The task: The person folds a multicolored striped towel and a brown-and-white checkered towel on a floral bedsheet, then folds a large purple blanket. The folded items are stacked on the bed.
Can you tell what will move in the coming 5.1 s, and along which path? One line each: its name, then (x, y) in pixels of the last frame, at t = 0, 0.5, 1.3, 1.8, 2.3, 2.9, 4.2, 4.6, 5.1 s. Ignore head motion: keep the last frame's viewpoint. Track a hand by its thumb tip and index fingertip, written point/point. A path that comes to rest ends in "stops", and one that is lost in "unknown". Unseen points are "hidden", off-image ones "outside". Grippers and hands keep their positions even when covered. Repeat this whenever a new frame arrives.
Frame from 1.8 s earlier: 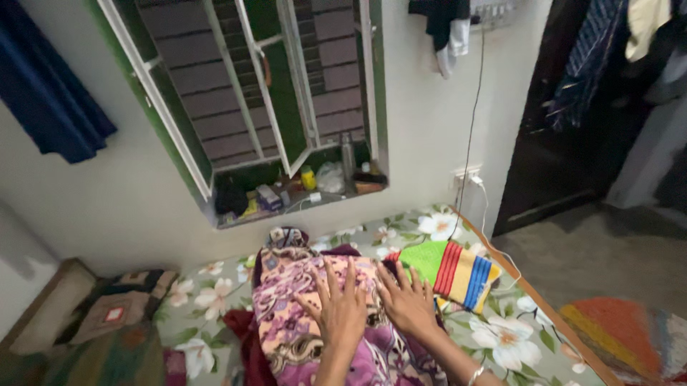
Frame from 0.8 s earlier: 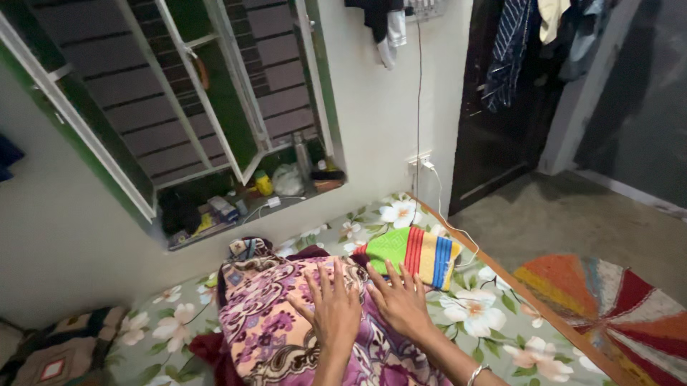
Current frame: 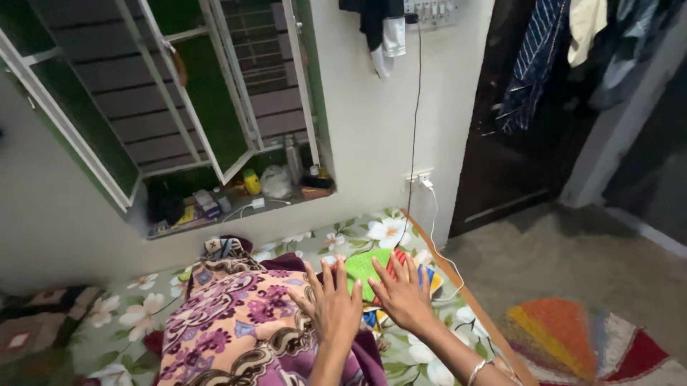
multicolored striped towel: (376, 270) (376, 270) (376, 270) (376, 270) (393, 282) (396, 254) (421, 307) (425, 319) (432, 308)
left hand: (359, 283)/(337, 255) (378, 278)/(364, 259) (385, 288)/(382, 276) (409, 298)/(406, 285) (418, 309)/(413, 296) (398, 250)/(397, 249) (370, 229)/(363, 227) (430, 279)/(407, 272) (406, 237)/(406, 244)
right hand: (374, 286)/(376, 260) (400, 280)/(399, 258) (408, 289)/(406, 268) (417, 312)/(416, 294) (419, 311)/(422, 308) (418, 264)/(412, 248) (431, 237)/(429, 237) (426, 238)/(424, 247) (426, 205)/(418, 214)

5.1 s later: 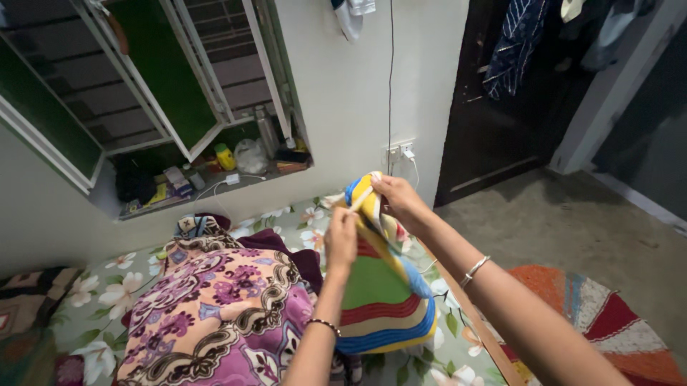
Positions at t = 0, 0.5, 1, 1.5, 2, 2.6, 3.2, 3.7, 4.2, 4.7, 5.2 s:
multicolored striped towel: (384, 287) (368, 285) (365, 292) (361, 296) (367, 290) (364, 300) (372, 287) (379, 258) (359, 291) (363, 298) (364, 299)
left hand: (352, 214)/(354, 221) (288, 213)/(285, 209) (340, 217)/(336, 212) (332, 200)/(328, 199) (319, 207)/(312, 198) (324, 207)/(321, 200) (370, 246)/(360, 235) (348, 217)/(347, 206) (335, 203)/(324, 197) (352, 211)/(346, 193) (347, 220)/(359, 198)
right hand: (373, 179)/(365, 189) (409, 184)/(401, 191) (370, 224)/(373, 211) (365, 234)/(370, 225) (369, 206)/(374, 187) (351, 228)/(357, 224) (360, 176)/(355, 186) (384, 141)/(375, 149) (364, 215)/(359, 216) (361, 209)/(358, 203) (365, 205)/(359, 203)

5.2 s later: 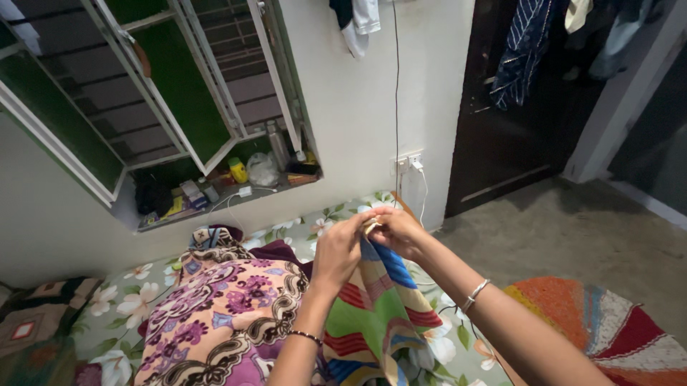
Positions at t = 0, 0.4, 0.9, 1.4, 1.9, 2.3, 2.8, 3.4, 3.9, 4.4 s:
multicolored striped towel: (376, 311) (376, 312) (373, 307) (363, 280) (384, 295) (388, 282) (382, 251) (409, 249) (409, 258) (431, 268)
left hand: (358, 232)/(370, 211) (358, 233)/(370, 216) (349, 208)/(348, 204) (302, 146)/(303, 144) (373, 227)/(368, 209) (340, 197)/(347, 185) (312, 192)/(316, 179) (315, 201)/(318, 190) (269, 214)/(265, 201) (353, 214)/(346, 197)
right hand: (376, 217)/(370, 215) (375, 222)/(366, 219) (377, 232)/(367, 230) (394, 260)/(409, 253) (375, 219)/(379, 214) (408, 249)/(405, 236) (475, 211)/(471, 208) (505, 135)/(506, 136) (543, 141)/(549, 143) (471, 156)/(473, 151)

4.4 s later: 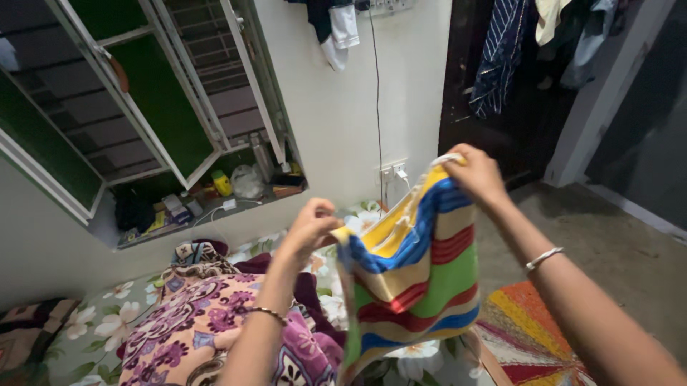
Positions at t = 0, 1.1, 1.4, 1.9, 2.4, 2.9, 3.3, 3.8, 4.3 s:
multicolored striped towel: (413, 273) (382, 264) (387, 251) (381, 253) (384, 250) (379, 257) (378, 232) (399, 270) (420, 343)
left hand: (336, 223)/(329, 207) (361, 250)/(359, 233) (337, 238)/(325, 232) (339, 225)/(325, 220) (328, 221)/(317, 212) (313, 202)/(319, 179) (312, 206)/(323, 188) (341, 277)/(353, 258) (374, 378)/(378, 353)
right hand: (447, 163)/(449, 159) (398, 166)/(385, 159) (427, 146)/(419, 143) (449, 160)/(443, 153) (447, 163)/(443, 161) (443, 168)/(437, 165) (442, 168)/(437, 162) (473, 233)/(465, 229) (507, 325)/(496, 322)

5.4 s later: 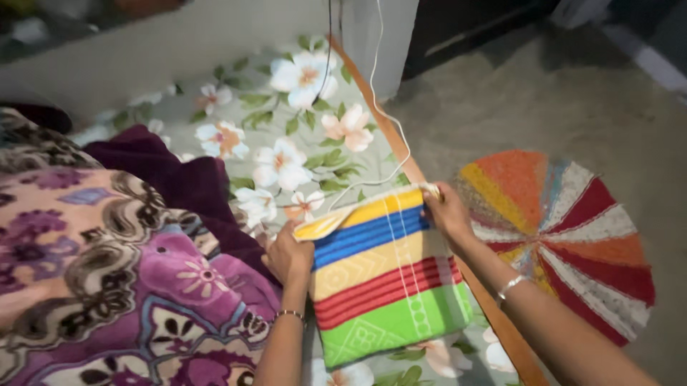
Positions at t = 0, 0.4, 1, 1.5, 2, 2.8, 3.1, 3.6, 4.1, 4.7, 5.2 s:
multicolored striped towel: (384, 277) (385, 259) (390, 270) (385, 259) (380, 246) (369, 217) (369, 217) (369, 217) (382, 222) (440, 221) (422, 216)
left hand: (302, 240)/(300, 221) (357, 258)/(346, 229) (388, 290)/(369, 256) (349, 328)/(368, 294) (329, 266)/(333, 245) (365, 244)/(358, 218) (357, 241)/(347, 217) (346, 249)/(325, 223) (334, 229)/(309, 217) (423, 174)/(406, 135) (434, 206)/(431, 181)
right hand: (425, 193)/(424, 190) (404, 230)/(403, 202) (382, 281)/(379, 248) (432, 332)/(399, 290) (422, 231)/(411, 212) (365, 242)/(358, 214) (374, 234)/(370, 206) (394, 225)/(397, 195) (433, 225)/(436, 223) (449, 276)/(436, 271) (445, 264)/(491, 251)

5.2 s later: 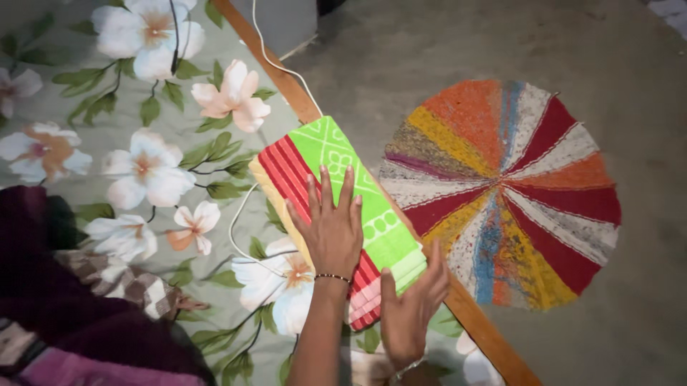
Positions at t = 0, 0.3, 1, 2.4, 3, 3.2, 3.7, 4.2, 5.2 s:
brown-and-white checkered towel: (127, 283) (127, 283) (127, 283) outside outside hidden hidden hidden outside
left hand: (356, 201)/(347, 169) (333, 205)/(317, 174) (229, 249)/(182, 225) outside unknown
right hand: (382, 273)/(435, 245) (350, 239)/(355, 200) (226, 274)/(215, 227) (38, 292)/(42, 278) outside outside unknown

